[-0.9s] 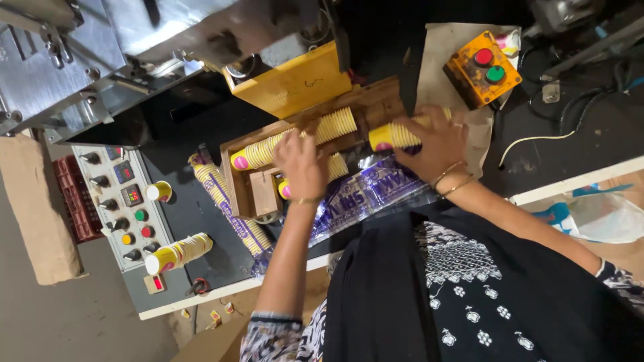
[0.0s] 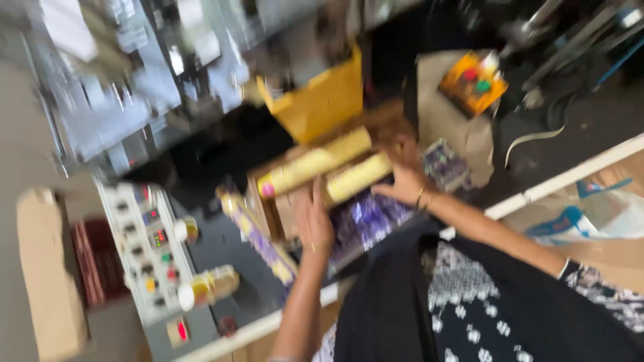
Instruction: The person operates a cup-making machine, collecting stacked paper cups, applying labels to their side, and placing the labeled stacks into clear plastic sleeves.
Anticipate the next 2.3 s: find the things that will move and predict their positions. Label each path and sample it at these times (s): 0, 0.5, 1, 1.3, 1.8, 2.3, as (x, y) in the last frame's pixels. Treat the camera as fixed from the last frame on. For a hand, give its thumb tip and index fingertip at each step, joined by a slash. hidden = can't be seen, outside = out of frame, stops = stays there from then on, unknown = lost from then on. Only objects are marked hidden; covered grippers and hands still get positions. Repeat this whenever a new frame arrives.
stack of yellow paper cups: (358, 177) (369, 167) (371, 175) stops
clear plastic sleeve with purple print: hidden hidden (356, 189) (348, 200) (365, 205) (375, 207)
left hand: (318, 205)/(317, 180) (339, 216)/(343, 204) (323, 208)/(326, 196) (265, 215)/(260, 201) (251, 219)/(249, 216) (267, 205)/(270, 202)
right hand: (373, 187)/(375, 149) (398, 177)/(400, 156) (385, 188)/(383, 183) (437, 168)/(434, 160) (492, 164)/(482, 162) (523, 166)/(508, 175)

